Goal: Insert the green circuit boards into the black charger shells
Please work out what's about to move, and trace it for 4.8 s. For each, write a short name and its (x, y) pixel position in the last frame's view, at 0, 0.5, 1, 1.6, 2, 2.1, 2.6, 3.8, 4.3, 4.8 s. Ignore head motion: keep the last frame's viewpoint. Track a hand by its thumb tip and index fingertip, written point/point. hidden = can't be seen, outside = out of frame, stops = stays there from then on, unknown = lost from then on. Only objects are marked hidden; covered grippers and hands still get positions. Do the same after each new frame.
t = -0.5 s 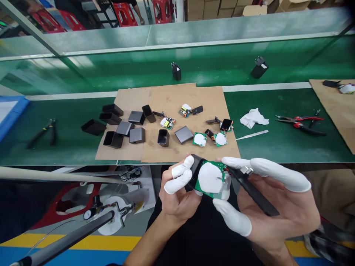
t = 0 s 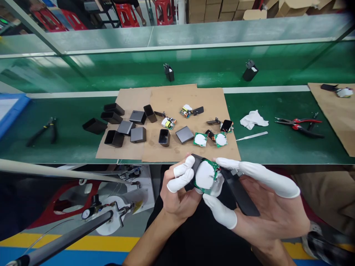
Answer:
black charger shell: hidden (193, 172) (193, 172) (197, 176) (202, 169) (201, 169) (202, 167) (202, 173) (203, 174) (205, 175)
right hand: (208, 193)/(245, 162) (206, 194)/(237, 163) (202, 188)/(233, 158) (206, 190)/(211, 161) (215, 176)/(213, 150) (215, 172)/(211, 150) (211, 159)/(206, 150) (210, 159)/(204, 155) (209, 161)/(206, 154) (210, 161)/(210, 159)

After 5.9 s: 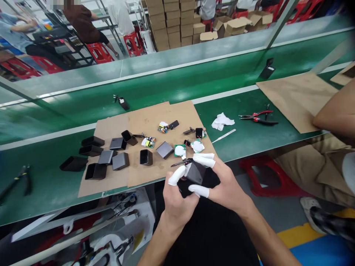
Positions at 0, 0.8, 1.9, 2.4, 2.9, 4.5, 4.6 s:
black charger shell: (195, 173) (226, 144) (230, 147) (230, 144) (217, 128) (164, 95) (164, 95)
left hand: (195, 183)/(184, 168) (188, 159)/(180, 152) (181, 159)/(173, 153) (181, 158)/(175, 153) (182, 158)/(176, 153) (202, 221)/(189, 202) (184, 201)/(177, 189)
right hand: (193, 184)/(194, 160) (226, 152)/(224, 146) (227, 152)/(228, 146) (230, 146)/(232, 141) (228, 134)/(221, 128) (192, 154)/(194, 147) (193, 153)/(192, 144)

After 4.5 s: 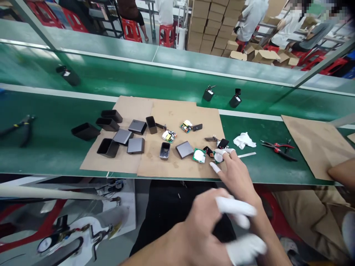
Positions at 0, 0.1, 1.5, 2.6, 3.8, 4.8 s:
green circuit board with black plug cover: (220, 156) (221, 156) (210, 180) (192, 185) (196, 192) (203, 196)
left hand: (242, 243)/(236, 218) (216, 212)/(214, 198) (204, 197)/(189, 171) (186, 194)/(193, 181) (192, 200)/(199, 180) (190, 196)/(210, 200)
right hand: (215, 163)/(218, 156) (216, 162)/(216, 152) (216, 192)/(210, 170) (202, 200)/(207, 184) (203, 192)/(197, 184) (211, 196)/(208, 183)

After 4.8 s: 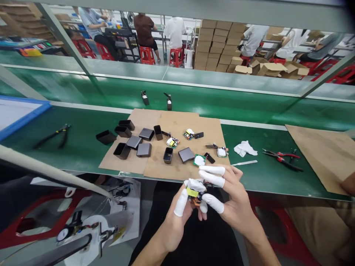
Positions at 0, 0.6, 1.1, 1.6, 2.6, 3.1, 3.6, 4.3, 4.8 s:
green circuit board with black plug cover: (195, 191) (194, 189) (194, 188) (193, 187) (194, 188) (217, 179) (226, 190) (216, 202) (212, 201)
black charger shell: (168, 155) (168, 155) (168, 155) (168, 155) (168, 155) (168, 155) (184, 180) (192, 196) (191, 196)
left hand: (184, 189)/(202, 195) (188, 195)/(198, 188) (200, 205)/(193, 179) unknown
right hand: (202, 191)/(198, 178) (199, 190)/(197, 186) (195, 205)/(202, 187) (193, 208)/(202, 181) (191, 200)/(193, 173) (213, 182)/(219, 169) (221, 204)/(234, 174) (210, 228)/(226, 187) (204, 220)/(218, 190)

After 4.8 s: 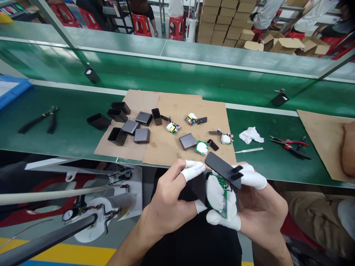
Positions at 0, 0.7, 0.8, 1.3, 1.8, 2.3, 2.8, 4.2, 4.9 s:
green circuit board with black plug cover: (220, 195) (214, 191) (211, 190) (210, 186) (208, 186) hidden hidden hidden hidden
black charger shell: (194, 188) (195, 187) (194, 187) (194, 186) (194, 186) (197, 186) (206, 172) (209, 180) (209, 182)
left hand: (202, 190)/(208, 170) (208, 195)/(208, 173) (215, 201)/(206, 175) (220, 206)/(206, 175) (215, 200)/(204, 172) (194, 176)/(199, 163) (204, 176)/(202, 162) (215, 193)/(194, 177) (218, 196)/(197, 175)
right hand: (209, 213)/(229, 183) (200, 208)/(215, 174) (199, 211)/(214, 171) (209, 203)/(210, 190) (209, 200)/(207, 185) (205, 193)/(220, 174) (214, 183)/(219, 163) (220, 172)/(215, 165) (219, 174)/(217, 168)

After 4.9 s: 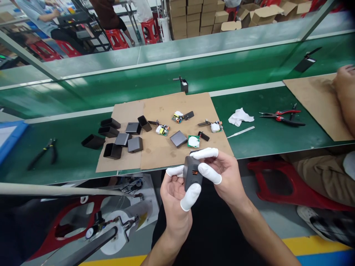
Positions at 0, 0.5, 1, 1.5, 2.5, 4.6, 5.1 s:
green circuit board with black plug cover: hidden hidden hidden hidden (199, 157) hidden (216, 135)
black charger shell: (192, 174) (193, 173) (193, 172) (193, 171) (202, 162) hidden (215, 135)
left hand: (200, 185)/(183, 170) (202, 184)/(183, 170) (196, 181)/(183, 170) (195, 181)/(184, 167) (198, 169)/(199, 160) unknown
right hand: (196, 165)/(196, 159) (196, 164)/(197, 156) (197, 162)/(197, 159) (197, 164)/(200, 157) (199, 171)/(206, 147) unknown

